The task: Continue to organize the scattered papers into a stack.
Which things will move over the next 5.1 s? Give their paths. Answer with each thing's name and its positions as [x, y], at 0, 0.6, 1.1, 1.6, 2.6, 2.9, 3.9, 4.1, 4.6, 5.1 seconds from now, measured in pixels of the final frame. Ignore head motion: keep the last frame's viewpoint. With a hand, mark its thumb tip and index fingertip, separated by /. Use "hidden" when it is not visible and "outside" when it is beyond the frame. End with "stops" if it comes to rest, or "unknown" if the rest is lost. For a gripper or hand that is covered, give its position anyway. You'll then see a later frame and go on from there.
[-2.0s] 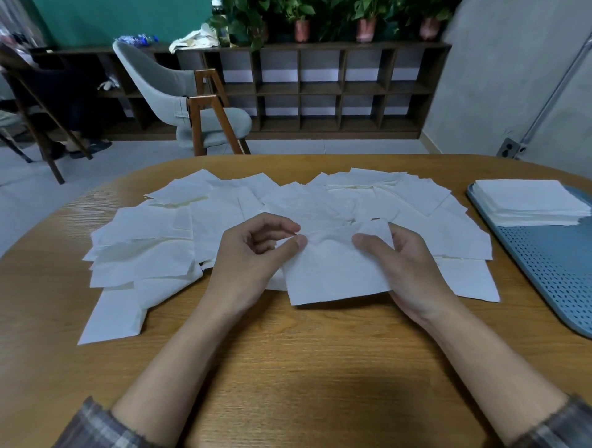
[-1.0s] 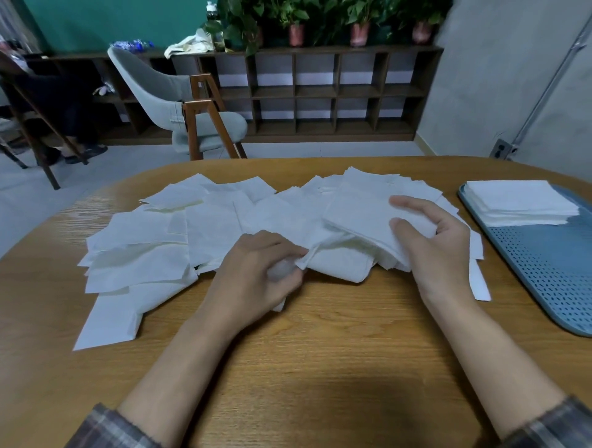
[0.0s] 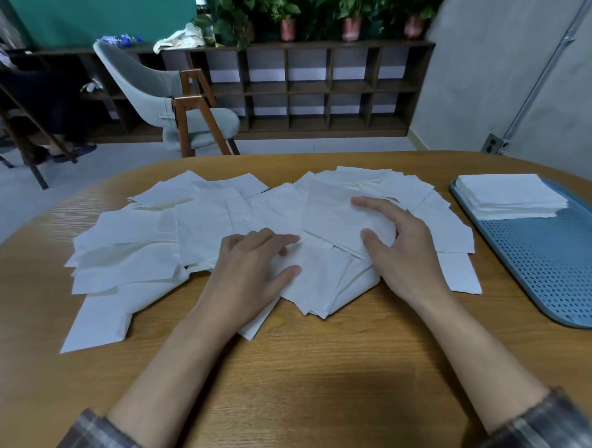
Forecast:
small stack of white napkins: [344, 219] [342, 221] [342, 259] [330, 262] [316, 261] [316, 263] [325, 250] [343, 233] [339, 227] [351, 218]
white paper napkin: [301, 263] [301, 273] [302, 243] [318, 221] [312, 263] [314, 265] hidden hidden hidden hidden
white paper napkin: hidden hidden hidden hidden hidden hidden hidden [318, 284] [318, 280] [314, 264]
left hand: [296, 267]/[297, 238] [298, 267]/[294, 267] [287, 234]/[281, 216] [301, 256]/[305, 240] [290, 233]/[290, 228] [291, 233]/[287, 240] [309, 251]/[297, 219] [338, 304]/[330, 261] [314, 277]/[315, 274] [286, 259]/[295, 260]
right hand: [367, 229]/[353, 199] [362, 229]/[350, 199] [332, 232]/[331, 234] [356, 217]/[354, 229] [333, 232]/[325, 235] [333, 233]/[324, 236] [347, 233]/[334, 224] [365, 226]/[352, 212] [367, 230]/[350, 205] [383, 225]/[367, 196]

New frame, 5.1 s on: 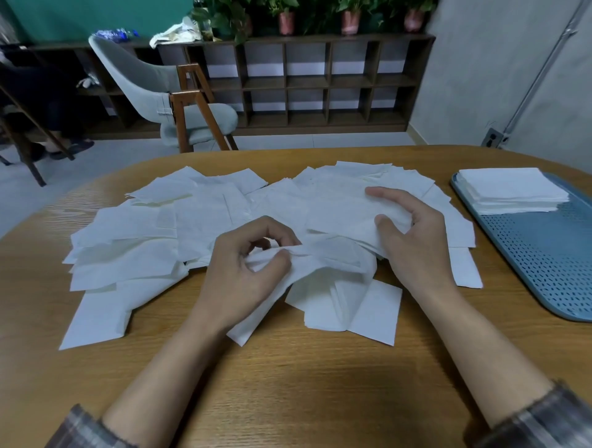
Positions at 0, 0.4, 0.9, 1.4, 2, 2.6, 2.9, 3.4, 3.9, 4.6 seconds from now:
small stack of white napkins: [352, 212] [368, 232] [353, 272] [342, 262] [341, 260] [328, 256] [324, 254] [324, 250] [320, 236] [333, 234]
white paper napkin: [314, 259] [296, 235] [316, 247] [335, 224] [334, 222] [314, 247] [318, 243] [322, 248] hidden hidden
white paper napkin: [344, 296] [344, 296] [344, 296] [344, 296] [344, 296] [344, 296] [344, 296] [344, 296] [344, 296] [370, 332]
left hand: [286, 254]/[295, 255] [262, 229]/[268, 241] [280, 218]/[297, 232] [296, 252]/[295, 232] [300, 251]/[305, 244] [277, 222]/[280, 214] [284, 228]/[285, 220] [295, 232]/[300, 224] [291, 231]/[281, 198] [362, 367]/[345, 316]
right hand: [383, 219]/[367, 190] [365, 214]/[354, 196] [343, 221]/[334, 224] [363, 209]/[354, 214] [362, 209]/[353, 213] [356, 209]/[332, 229] [345, 217]/[338, 221] [341, 218]/[331, 216] [342, 224]/[341, 194] [356, 225]/[340, 216]

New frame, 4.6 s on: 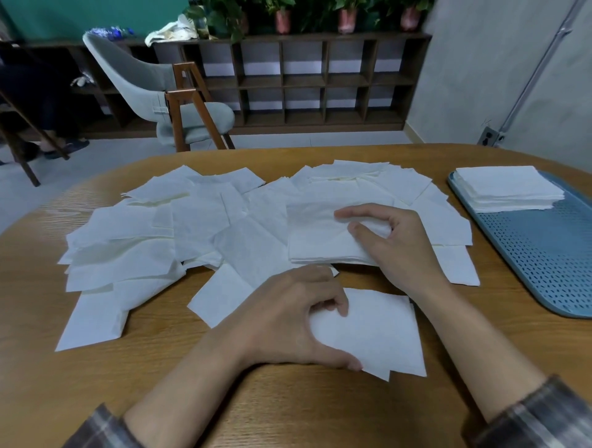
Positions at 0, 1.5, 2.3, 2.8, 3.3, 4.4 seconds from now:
small stack of white napkins: [331, 233] [319, 257] [332, 237] [330, 235] [319, 217] [326, 253]
white paper napkin: [368, 331] [316, 254] hidden hidden hidden hidden
white paper napkin: hidden [358, 324] [358, 324] [357, 314] [342, 272] [323, 255]
left hand: [361, 365]/[343, 315] [292, 233]/[291, 226] [311, 259]/[310, 235] [330, 293]/[332, 288] [310, 252]/[308, 252] [290, 224]/[291, 212]
right hand: [354, 223]/[338, 215] [331, 228]/[323, 202] [355, 229]/[340, 216] [355, 228]/[339, 214] [370, 189]/[338, 213] [336, 223]/[341, 179]

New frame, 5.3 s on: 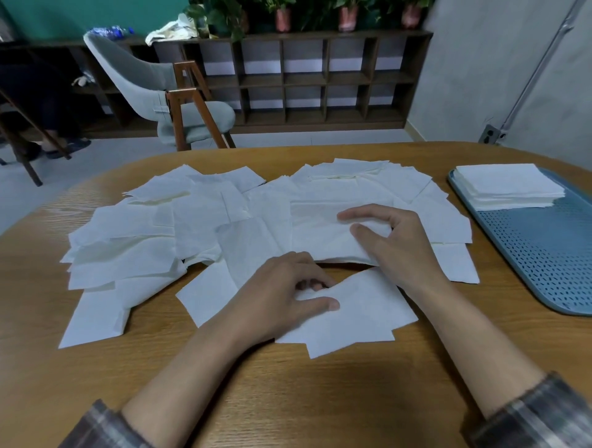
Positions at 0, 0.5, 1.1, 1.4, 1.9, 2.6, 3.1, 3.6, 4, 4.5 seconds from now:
small stack of white napkins: [330, 231] [337, 225] [350, 228] [373, 248] [321, 244] [324, 241] [329, 239] [332, 231] [373, 248] [372, 236]
white paper napkin: [356, 309] [348, 299] [319, 265] [310, 246] [314, 241] hidden hidden hidden hidden hidden
white paper napkin: [365, 336] [365, 336] [365, 336] [365, 336] [365, 336] [365, 336] [365, 336] [338, 314] [328, 262] [332, 257]
left hand: [340, 304]/[338, 288] [327, 290]/[327, 278] [303, 243]/[303, 240] [287, 229]/[285, 220] [292, 234]/[293, 226] [301, 234]/[287, 196] [311, 264]/[314, 225] [334, 295]/[341, 287] [314, 252]/[311, 253] [327, 267]/[318, 245]
right hand: [357, 226]/[341, 217] [361, 220]/[347, 209] [369, 189]/[336, 213] [350, 205]/[331, 210] [334, 225]/[329, 207] [332, 221]/[353, 165] [353, 229]/[335, 220] [358, 225]/[340, 215] [369, 190]/[333, 216] [342, 221]/[340, 222]

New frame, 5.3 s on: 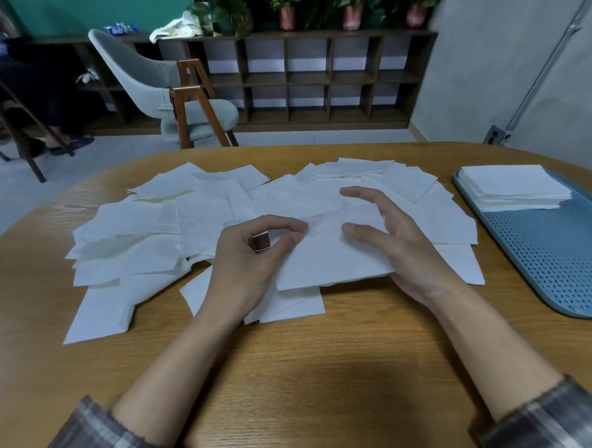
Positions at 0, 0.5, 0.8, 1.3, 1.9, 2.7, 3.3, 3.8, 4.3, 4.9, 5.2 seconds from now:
small stack of white napkins: [333, 249] [329, 243] [324, 244] [349, 220] [345, 235] [322, 253] [324, 238] [351, 221] [348, 223] [340, 230] [333, 219]
white paper napkin: [282, 301] [282, 301] [282, 301] [299, 284] [310, 281] [322, 251] hidden hidden hidden hidden hidden
white paper napkin: [310, 305] [310, 305] [310, 305] [310, 305] [310, 305] [310, 305] [310, 305] [310, 305] [326, 288] [325, 292] [324, 269]
white paper napkin: [197, 291] [197, 291] [197, 291] [241, 338] [253, 328] [253, 328] [253, 328] [252, 331] [299, 352] [315, 364] [315, 356]
overlapping white paper napkins: hidden hidden hidden hidden hidden hidden hidden hidden [298, 358] [311, 367] [311, 361]
left hand: [297, 232]/[304, 229] [305, 230]/[296, 195] [294, 244]/[292, 205] [290, 282]/[316, 272] [312, 251]/[317, 246] [300, 239]/[292, 214] [302, 228]/[290, 196] [286, 266]/[301, 234] [319, 284]/[317, 257] [326, 289]/[311, 274] [322, 260]/[307, 262]
right hand: [341, 225]/[343, 189] [340, 224]/[351, 175] [345, 238]/[332, 227] [373, 218]/[362, 199] [348, 217]/[337, 217] [335, 232]/[331, 204] [340, 223]/[350, 177] [374, 220]/[358, 209] [372, 224]/[355, 212] [364, 228]/[346, 218] [353, 209]/[339, 213]

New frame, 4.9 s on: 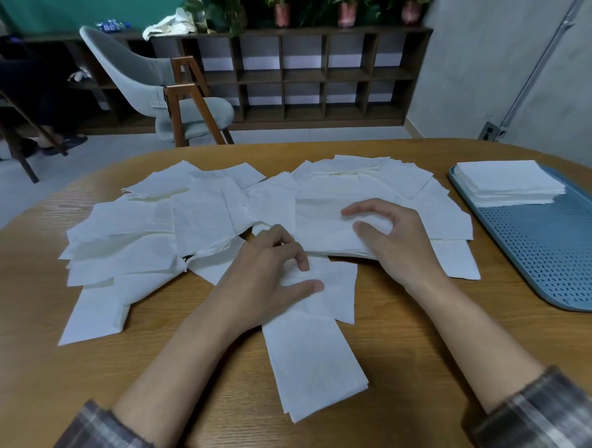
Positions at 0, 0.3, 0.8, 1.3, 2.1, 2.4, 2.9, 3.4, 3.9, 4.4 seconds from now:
small stack of white napkins: [337, 227] [330, 216] [329, 235] [319, 237] [314, 232] [336, 225] [334, 225] [337, 219] [361, 247] [313, 243]
white paper napkin: [322, 288] [319, 265] [319, 235] [319, 235] hidden hidden hidden hidden hidden hidden
white paper napkin: [313, 360] [312, 353] [312, 353] [312, 353] [312, 353] [312, 353] [327, 333] [313, 261] [304, 242] [312, 241]
overlapping white paper napkins: [309, 364] [308, 357] [308, 357] [308, 357] [308, 357] [308, 357] [325, 338] [331, 327] stops
left hand: [323, 286]/[308, 271] [319, 257]/[304, 260] [297, 232]/[283, 206] [297, 230]/[278, 202] [297, 234]/[272, 182] [311, 270]/[308, 240] [327, 296]/[313, 288] [298, 230]/[291, 234] [277, 227]/[280, 227] [292, 232]/[295, 220]
right hand: [360, 225]/[342, 215] [349, 206]/[336, 210] [348, 213]/[342, 211] [329, 220]/[340, 174] [327, 234]/[318, 202] [355, 224]/[341, 204] [355, 223]/[341, 203] [360, 193]/[336, 205] [337, 228]/[330, 215] [328, 235]/[323, 205]

